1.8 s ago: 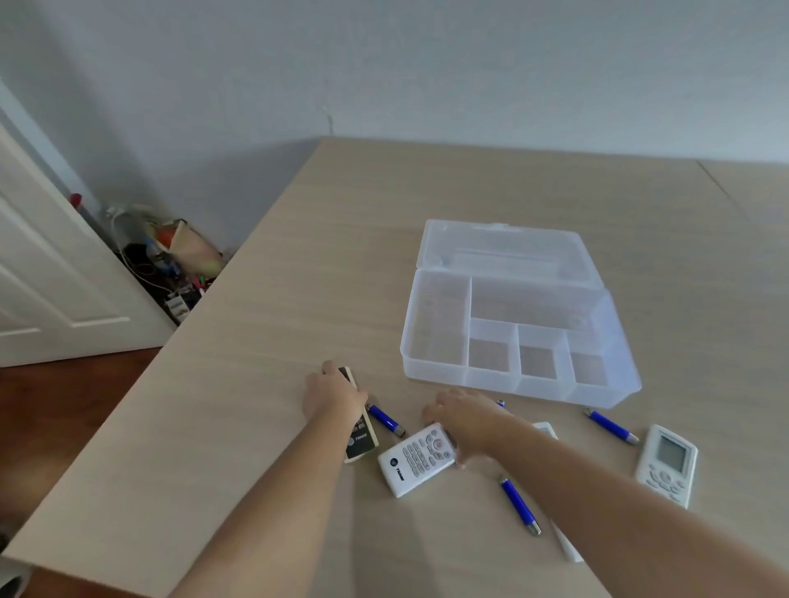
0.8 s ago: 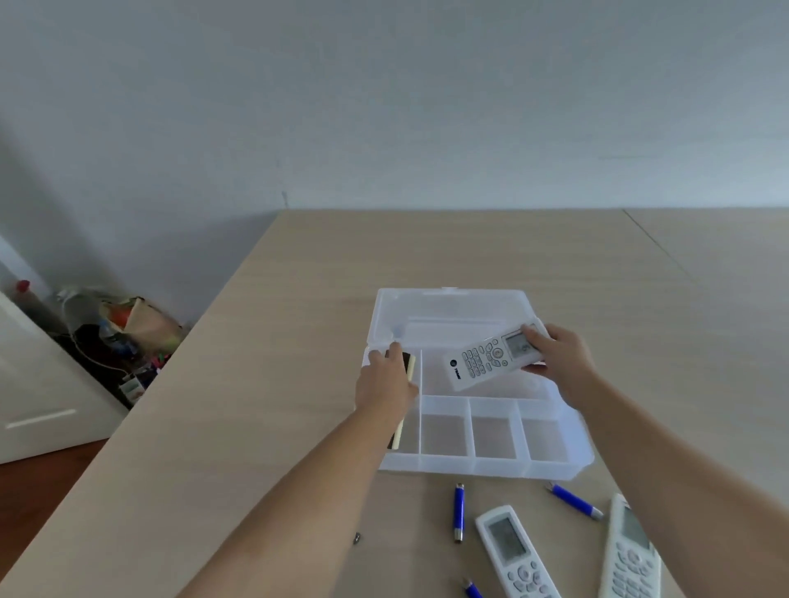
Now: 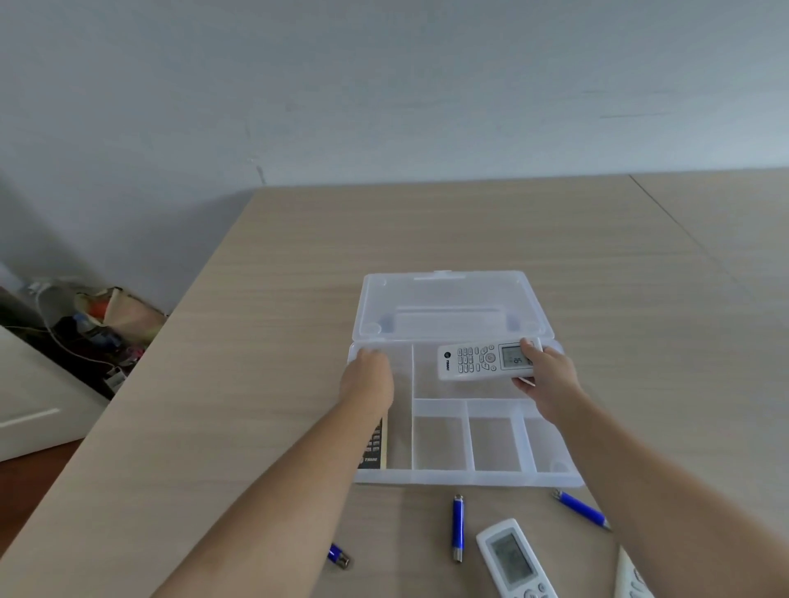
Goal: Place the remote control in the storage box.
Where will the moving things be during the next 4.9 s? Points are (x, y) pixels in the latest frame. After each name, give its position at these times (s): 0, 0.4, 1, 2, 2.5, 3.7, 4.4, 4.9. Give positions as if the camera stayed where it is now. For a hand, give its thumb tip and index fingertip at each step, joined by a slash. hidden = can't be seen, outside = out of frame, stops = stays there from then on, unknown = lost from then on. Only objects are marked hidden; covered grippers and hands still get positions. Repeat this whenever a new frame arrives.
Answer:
black and cream remote control: (374, 438) (372, 417) stops
white remote control: (488, 360) (474, 367) (458, 374) (476, 394) stops
white remote control: (521, 573) (521, 573) (521, 573) (527, 597) (557, 512) (397, 350) (499, 356) (483, 362)
white remote control: (632, 580) (632, 580) (632, 580) outside (743, 493) (462, 362) (479, 387) (479, 387)
left hand: (380, 379)/(379, 372) (406, 391)/(402, 392) (410, 388)/(403, 390) (564, 581)/(513, 499) (622, 510)/(560, 436) (414, 356)/(398, 319) (494, 374)/(500, 336) (473, 373)/(479, 348)
right hand: (520, 342)/(519, 351) (503, 351)/(502, 354) (501, 373)/(497, 382) (625, 579)/(680, 572) (664, 434)/(684, 430) (494, 358)/(493, 361) (579, 374)/(577, 366) (586, 381)/(574, 377)

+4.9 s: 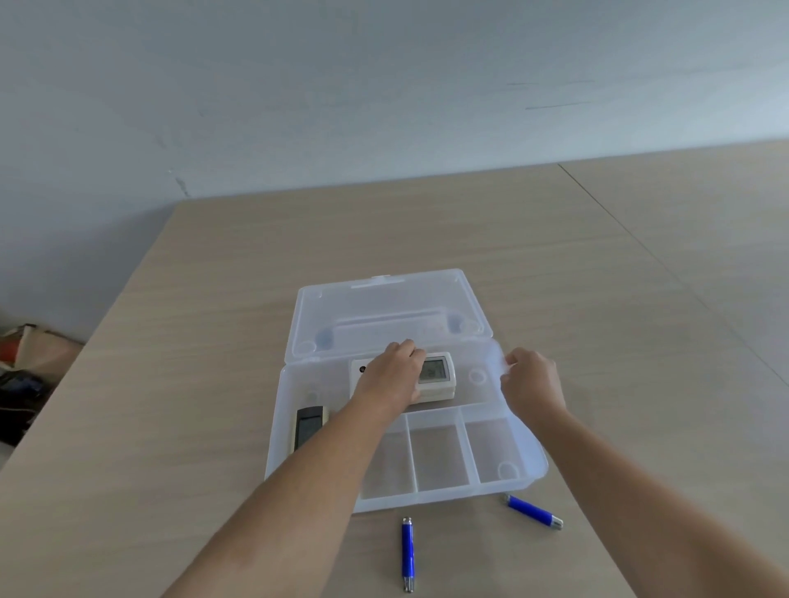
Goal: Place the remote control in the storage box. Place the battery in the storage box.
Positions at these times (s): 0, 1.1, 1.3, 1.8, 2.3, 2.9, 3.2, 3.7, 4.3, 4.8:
blue battery: outside outside outside (253, 526) (397, 460) (434, 443) (445, 453) (514, 452) stops
blue battery: (408, 554) (408, 554) (408, 554) (404, 510) (486, 429) (496, 445) (501, 452) (508, 462) stops
left hand: (413, 383)/(418, 356) (238, 508)/(218, 549) (251, 572)/outside (260, 517)/(244, 558) (396, 451)/(394, 461) (431, 422)/(438, 428) (443, 430)/(432, 428) (505, 414)/(495, 408) (492, 443)/(500, 454) (471, 583)/outside
right hand: (523, 379)/(513, 375) (383, 530)/(406, 567) (395, 550)/(419, 584) (395, 528)/(408, 536) (483, 429)/(471, 402) (514, 432)/(506, 445) (510, 431)/(505, 440) (545, 435)/(536, 416) (568, 466)/(540, 451) (543, 535)/(533, 519)

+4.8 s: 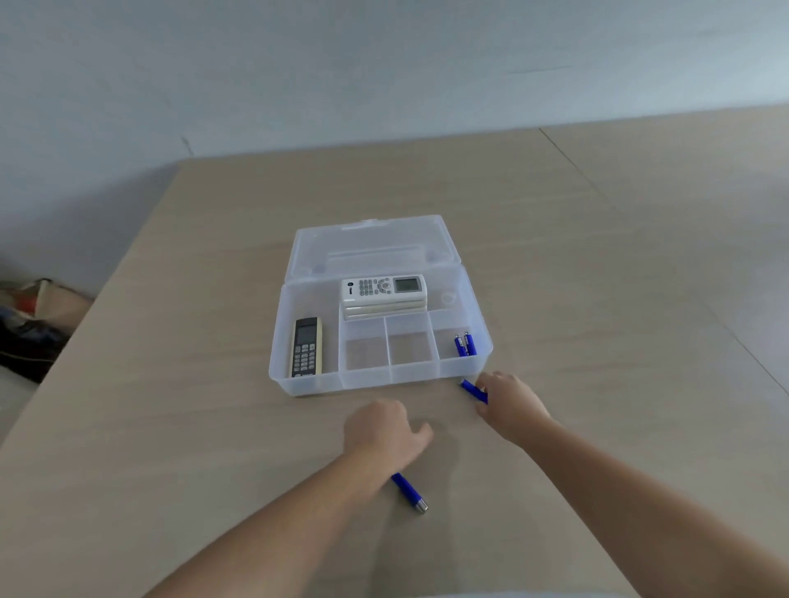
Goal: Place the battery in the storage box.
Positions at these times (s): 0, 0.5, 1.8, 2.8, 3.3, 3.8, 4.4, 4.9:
blue battery: (408, 491) (410, 498) (411, 335) (457, 352) (459, 352) (459, 358) (448, 359) (445, 347)
blue battery: (476, 392) (457, 417) (453, 346) hidden hidden hidden (454, 348) (454, 348)
left hand: (427, 420)/(400, 434) (410, 478)/(400, 489) (410, 318)/(411, 319) (450, 320)/(450, 319) (452, 320)/(449, 322) (455, 330)/(451, 330) (448, 348)/(454, 328) (327, 227)/(329, 230)
right hand: (488, 400)/(483, 393) (467, 431)/(468, 424) (464, 331)/(453, 330) (485, 327)/(480, 312) (485, 328)/(477, 313) (484, 328)/(480, 315) (483, 326)/(477, 311) (457, 238)/(461, 235)

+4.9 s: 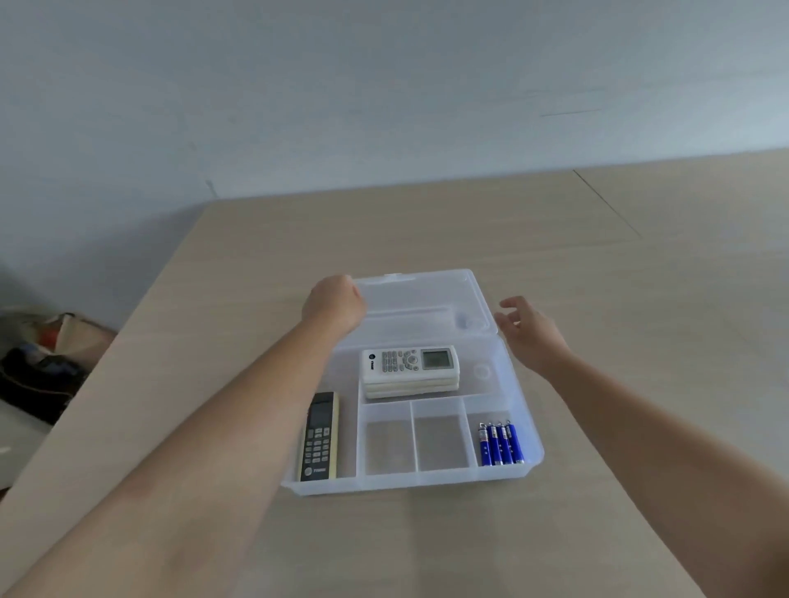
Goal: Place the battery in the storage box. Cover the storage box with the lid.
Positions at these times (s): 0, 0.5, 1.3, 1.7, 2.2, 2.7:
translucent storage box lid: (409, 307) (397, 307) (397, 290) (405, 379) (404, 421) (403, 419)
left hand: (349, 297)/(351, 298) (316, 331)/(283, 328) (316, 265)/(270, 244) (315, 412)/(293, 403) (344, 492)/(333, 440) (375, 552)/(361, 460)
right hand: (497, 312)/(500, 305) (487, 319)/(496, 333) (500, 253)/(518, 241) (539, 396)/(541, 390) (515, 498)/(504, 469) (482, 547)/(468, 460)

